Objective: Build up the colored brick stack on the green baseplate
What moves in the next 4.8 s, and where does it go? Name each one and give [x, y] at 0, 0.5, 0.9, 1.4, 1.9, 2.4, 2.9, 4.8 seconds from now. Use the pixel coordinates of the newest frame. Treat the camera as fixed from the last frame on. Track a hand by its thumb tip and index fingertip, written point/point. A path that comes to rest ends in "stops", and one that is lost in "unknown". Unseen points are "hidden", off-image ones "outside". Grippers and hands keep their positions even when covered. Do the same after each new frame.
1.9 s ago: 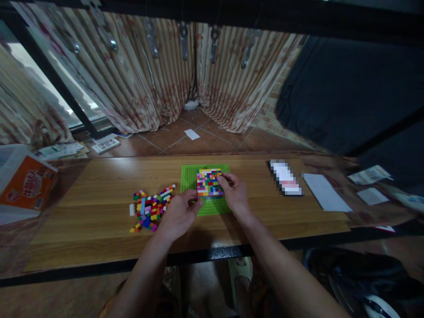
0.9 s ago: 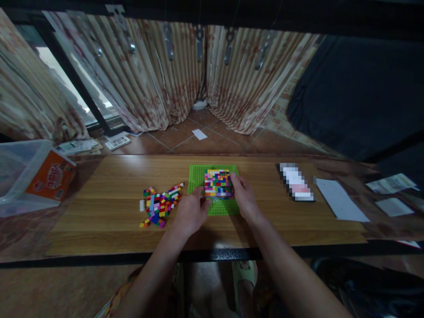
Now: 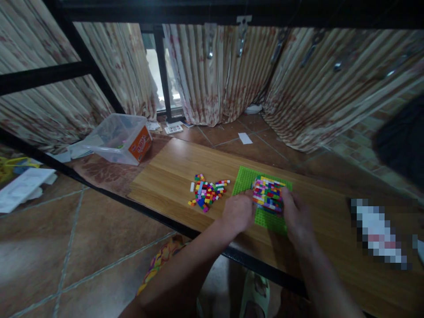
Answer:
small white brick: [228, 181] [228, 181] [228, 181] [228, 181] [228, 181] [228, 181] [228, 181] [246, 182]
left hand: [254, 205]/[252, 199] [254, 205]/[252, 197] [253, 204]/[252, 197] [252, 201]/[251, 197] [252, 201]/[250, 197] [230, 184]/[232, 185] [226, 181]/[227, 182] [242, 185]/[245, 182]

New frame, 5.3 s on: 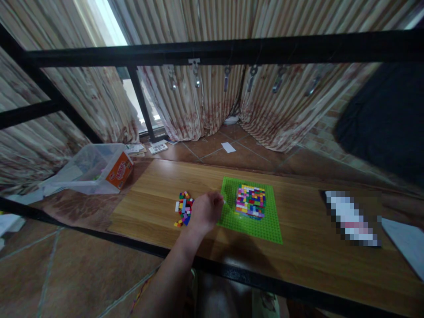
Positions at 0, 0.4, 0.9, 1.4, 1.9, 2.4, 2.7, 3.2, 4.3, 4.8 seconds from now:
blue brick with orange end: [188, 221] [188, 221] [188, 221] [188, 221] [208, 205] [220, 206] [217, 201] [211, 202] [209, 203] hidden
small magenta brick: [194, 227] [194, 227] [194, 227] [205, 219] [218, 209] [229, 210] hidden hidden hidden [207, 224]
left hand: [220, 202]/[224, 205] [197, 204]/[203, 203] [181, 200]/[188, 199] [184, 200]/[187, 205] [216, 213]/[213, 215] [231, 213]/[226, 215] [225, 207]/[223, 208] [216, 206]/[213, 206] [210, 206]/[209, 211] [203, 206]/[200, 213]

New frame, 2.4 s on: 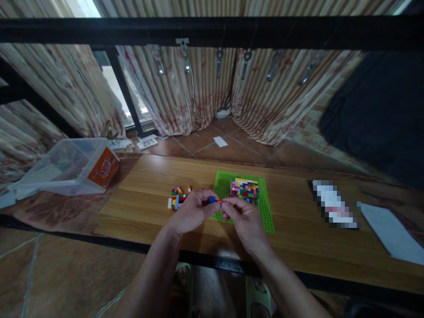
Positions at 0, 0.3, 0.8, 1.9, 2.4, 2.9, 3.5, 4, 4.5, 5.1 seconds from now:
blue brick with orange end: [213, 201] [211, 196] [204, 197] [202, 198] hidden hidden [187, 199] stops
small magenta brick: [223, 204] hidden hidden hidden [201, 219] [198, 218] [196, 218] [200, 213] [206, 207] [220, 200]
left hand: [225, 207]/[220, 209] [219, 201]/[216, 203] [210, 201]/[206, 201] [204, 201]/[202, 206] [197, 202]/[193, 209] [188, 202]/[187, 209] [186, 203]/[185, 210] [185, 203]/[185, 212] [187, 199]/[189, 205] [222, 199]/[218, 210]
right hand: [221, 203]/[220, 205] [221, 207]/[219, 209] [203, 219]/[197, 218] [208, 214]/[204, 215] [206, 220]/[202, 221] [200, 218]/[196, 222] [197, 219]/[193, 221] [198, 219]/[193, 224] [206, 208]/[203, 209] [223, 202]/[217, 201]

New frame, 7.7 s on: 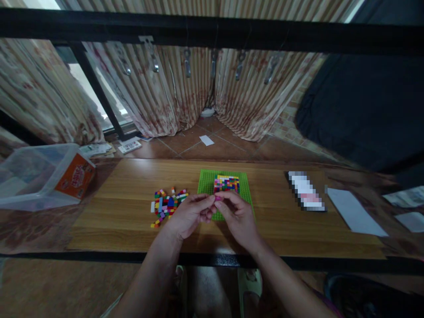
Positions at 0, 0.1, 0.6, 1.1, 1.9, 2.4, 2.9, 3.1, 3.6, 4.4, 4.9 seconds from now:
left hand: [218, 198]/[215, 206] [218, 198]/[215, 206] [208, 199]/[213, 196] [213, 204]/[218, 196] [213, 207]/[217, 197] [213, 207]/[217, 197] [213, 204]/[216, 196] [213, 205]/[217, 196] [212, 209]/[216, 198] [183, 195]/[188, 197] [180, 192]/[182, 194]
right hand: [217, 202]/[214, 199] [218, 202]/[215, 198] [224, 194]/[219, 192] [219, 192]/[217, 191] [218, 195]/[214, 193] [219, 197]/[213, 193] [222, 190]/[220, 185] [219, 189]/[221, 182] [217, 190]/[218, 184] [224, 188]/[222, 185] [221, 193]/[216, 191]

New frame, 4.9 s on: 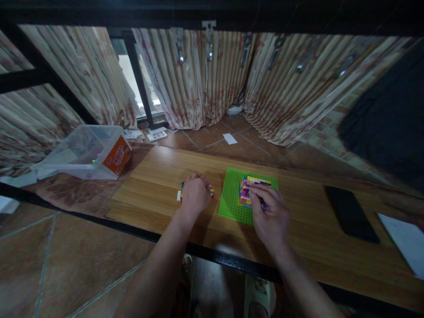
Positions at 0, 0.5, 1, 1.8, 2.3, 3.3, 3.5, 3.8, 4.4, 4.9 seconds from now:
white rectangular brick: hidden hidden hidden [212, 204] [215, 202] [218, 192] [218, 191] stops
left hand: [206, 185]/[207, 187] [206, 187]/[209, 189] [204, 200]/[213, 202] [191, 181]/[194, 185] [215, 190]/[209, 199] [204, 198]/[205, 203] [203, 198]/[206, 202] [203, 195]/[204, 200] stops
right hand: [253, 194]/[248, 191] [262, 196]/[256, 192] [262, 195]/[256, 192] [219, 209]/[215, 206] [220, 205]/[217, 205] [214, 219]/[206, 219] [210, 219]/[205, 219] [209, 221]/[204, 221] [207, 221]/[206, 225] [217, 220]/[212, 222]

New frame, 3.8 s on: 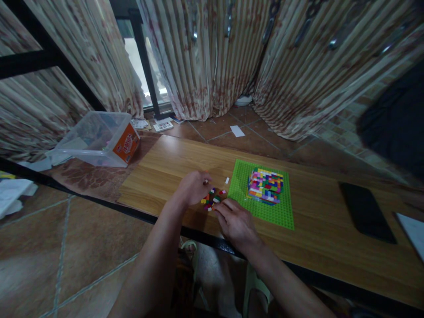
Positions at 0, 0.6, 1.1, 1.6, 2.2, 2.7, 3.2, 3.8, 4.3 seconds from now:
small orange brick: hidden hidden [225, 209] [226, 209] [242, 194] [244, 192] [246, 190] [246, 190] [248, 194]
left hand: [211, 185]/[212, 190] [212, 183]/[213, 190] [214, 184]/[213, 191] [215, 184]/[214, 192] [242, 192]/[236, 199] [244, 191]/[241, 194] [246, 189]/[241, 191] [248, 191]/[244, 193] [254, 195]/[246, 196]
right hand: [217, 211]/[211, 211] [215, 211]/[213, 214] [225, 210]/[220, 211] [225, 210]/[220, 211] [239, 196]/[235, 193] [241, 195]/[238, 186] [248, 194]/[244, 190] stops

